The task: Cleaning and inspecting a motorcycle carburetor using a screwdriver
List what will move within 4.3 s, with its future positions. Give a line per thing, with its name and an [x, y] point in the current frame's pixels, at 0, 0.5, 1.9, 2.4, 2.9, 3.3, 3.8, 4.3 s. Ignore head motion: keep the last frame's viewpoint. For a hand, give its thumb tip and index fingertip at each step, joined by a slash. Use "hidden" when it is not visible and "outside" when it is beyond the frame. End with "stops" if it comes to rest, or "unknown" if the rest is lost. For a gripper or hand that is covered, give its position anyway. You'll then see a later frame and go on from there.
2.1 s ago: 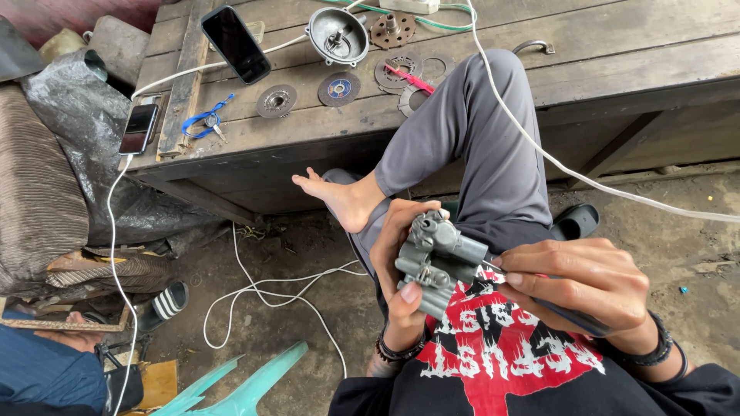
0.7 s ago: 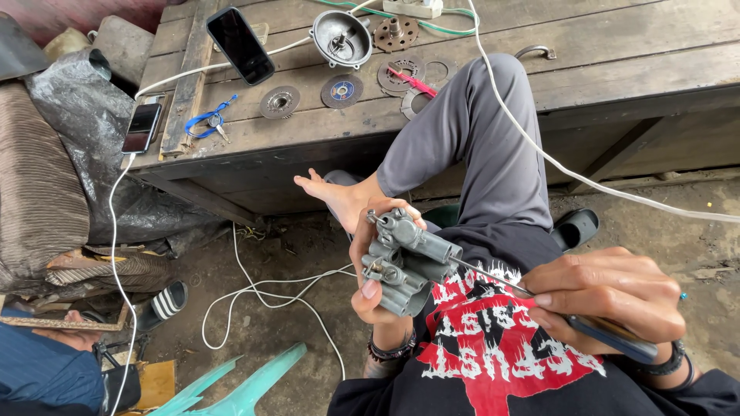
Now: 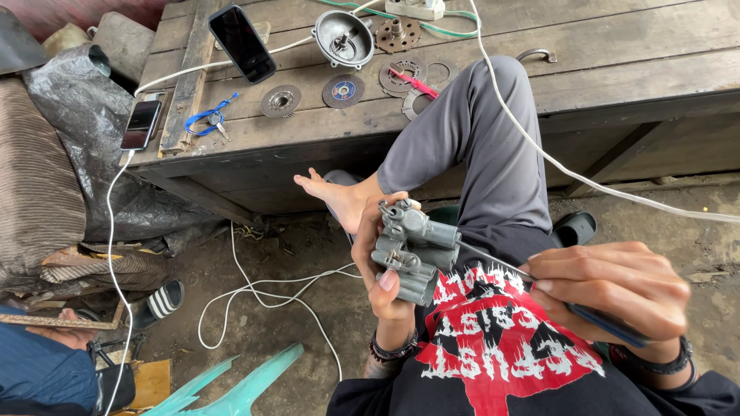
grey metal carburetor body: [413, 251] [387, 255] [406, 256] [396, 233] [396, 243] [392, 244] [390, 234] [394, 247]
thin screwdriver with dark handle: [553, 294] [564, 305] [544, 303] [615, 338] [600, 334] [594, 348] [585, 347] [587, 347]
left hand: [395, 271]/[402, 198] [346, 274]/[362, 205] [374, 275]/[395, 204] [350, 220]/[413, 182] [349, 230]/[412, 191] [346, 232]/[410, 197] [343, 216]/[408, 184] [347, 232]/[409, 195]
right hand: [535, 293]/[555, 297] [547, 309]/[561, 302] [519, 306]/[536, 304] [592, 348]/[601, 333] [584, 344]/[592, 332] [591, 370]/[581, 342] [576, 374]/[571, 342] [587, 372]/[577, 336]

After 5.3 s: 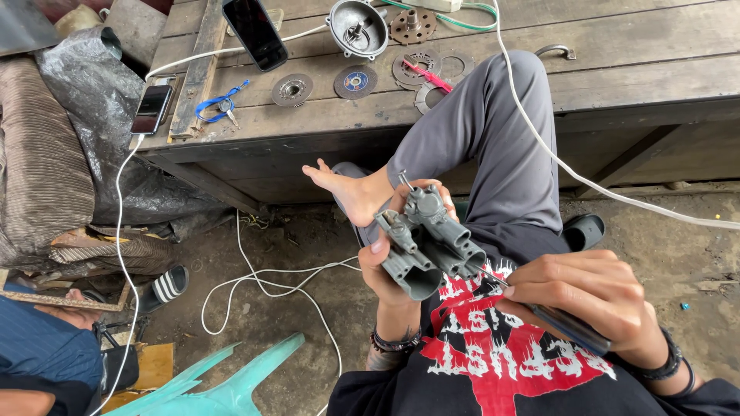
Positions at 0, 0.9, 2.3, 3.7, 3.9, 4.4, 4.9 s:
grey metal carburetor body: [428, 245] [416, 247] [405, 258] [370, 243] [381, 241] [393, 240] [392, 239]
thin screwdriver with dark handle: [538, 304] [542, 294] [550, 285] outside [696, 127] [601, 139] [603, 149]
left hand: [384, 242]/[427, 189] [380, 263]/[390, 190] [372, 287]/[387, 211] [324, 253]/[362, 195] [336, 247]/[374, 192] [347, 243]/[387, 190] [347, 241]/[385, 190]
right hand: [504, 308]/[506, 292] [504, 293]/[522, 292] [522, 282]/[536, 287] outside [718, 127]/[698, 122] [604, 140]/[603, 133] [607, 151]/[602, 142]

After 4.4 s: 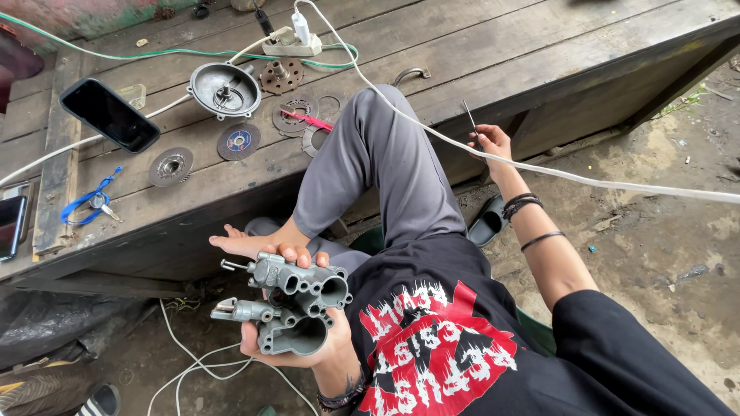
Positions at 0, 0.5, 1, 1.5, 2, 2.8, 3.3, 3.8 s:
thin screwdriver with dark handle: [476, 134] [480, 142] [485, 143] [482, 152] [483, 137] hidden hidden [490, 301]
right hand: [479, 135]/[476, 128] [484, 143]/[478, 137] [487, 151]/[482, 142] [485, 154]/[483, 145] [484, 147]/[484, 137] [472, 161]/[471, 155] [555, 161]/[539, 160] [480, 320]/[458, 302]

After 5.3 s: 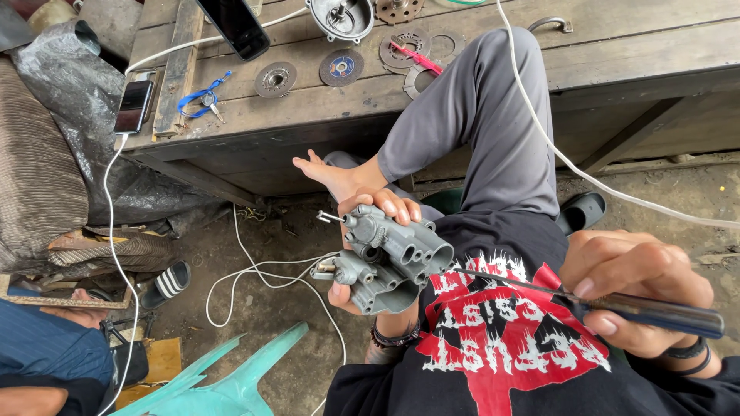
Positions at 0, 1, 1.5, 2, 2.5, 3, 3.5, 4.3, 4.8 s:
grey metal carburetor body: [385, 260] [393, 257] [411, 259] [373, 261] [389, 264] [391, 259] [406, 269] [379, 274] [386, 272]
thin screwdriver with dark handle: [587, 300] [570, 301] [576, 307] [610, 331] [579, 329] [557, 321] [569, 319] [592, 312] [602, 251]
left hand: [344, 275]/[370, 204] [351, 278]/[375, 204] [372, 283]/[400, 209] [332, 287]/[354, 212] [348, 287]/[372, 214] [349, 282]/[372, 209] [366, 294]/[394, 216] [336, 311]/[357, 226] [339, 299]/[369, 219]
right hand: [596, 317]/[586, 293] [547, 318]/[558, 303] [556, 323]/[566, 308] [600, 337]/[605, 326] [562, 344]/[570, 332] [530, 324]/[550, 321] [554, 326]/[559, 313] [604, 326]/[594, 312] [640, 234]/[624, 237]

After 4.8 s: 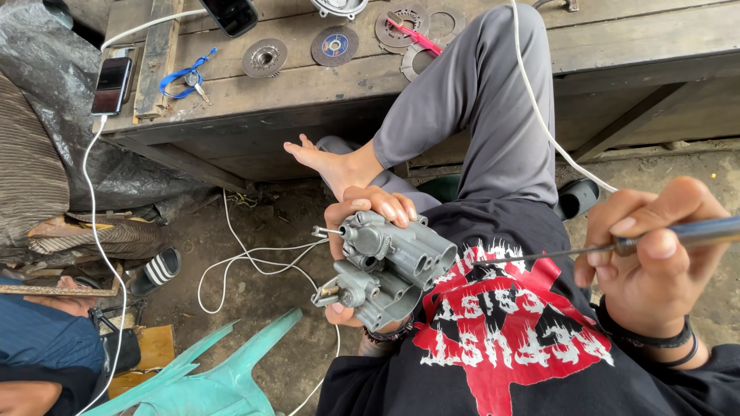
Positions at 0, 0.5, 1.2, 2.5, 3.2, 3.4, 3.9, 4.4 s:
grey metal carburetor body: [387, 268] [339, 263] [345, 255] [385, 230] [396, 224] [407, 224] [392, 233] [386, 237]
thin screwdriver with dark handle: [613, 246] [508, 162] [612, 188] [579, 119] [557, 118] [560, 119] [568, 116] [588, 111]
left hand: [337, 297]/[368, 211] [291, 301]/[308, 213] [305, 287]/[328, 209] [352, 207]/[373, 176] [356, 227]/[380, 174] [363, 232]/[391, 172] [357, 214]/[377, 179] [352, 210]/[370, 183]
right hand: [657, 230]/[635, 231] [535, 143]/[507, 158] [596, 202]/[601, 199] [579, 131]/[581, 114] [557, 130]/[560, 115] [557, 132]/[561, 117] [568, 129]/[570, 115] [587, 127]/[591, 110]

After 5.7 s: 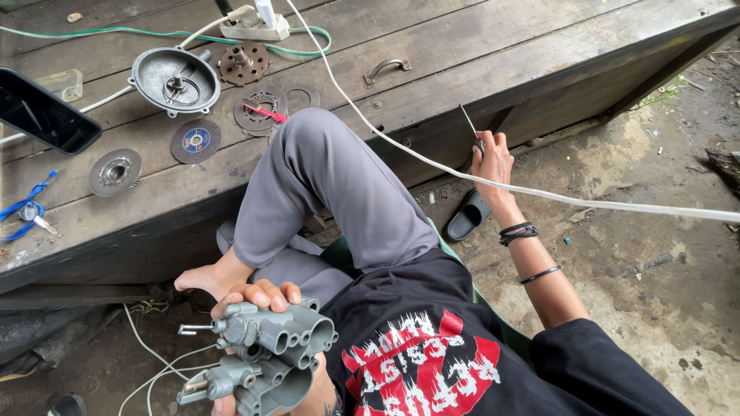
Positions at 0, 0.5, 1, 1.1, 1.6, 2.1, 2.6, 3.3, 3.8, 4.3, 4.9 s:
grey metal carburetor body: hidden hidden [273, 353] [274, 352] [276, 348] [268, 335] [255, 339] [260, 355] [280, 328] [285, 327] [291, 332]
thin screwdriver with dark handle: [476, 136] [503, 128] [535, 110] [539, 108] [538, 112] [523, 140] [535, 115] [518, 119] [519, 124] [504, 146] [533, 92]
right hand: [476, 149]/[479, 136] [499, 139]/[504, 126] [541, 119]/[533, 114] [544, 116]/[536, 111] [540, 121]/[535, 117] [528, 146]/[523, 141] [529, 125]/[537, 123] [516, 126]/[517, 128] [524, 125]/[515, 127] [508, 150]/[506, 150] [541, 104]/[534, 110]

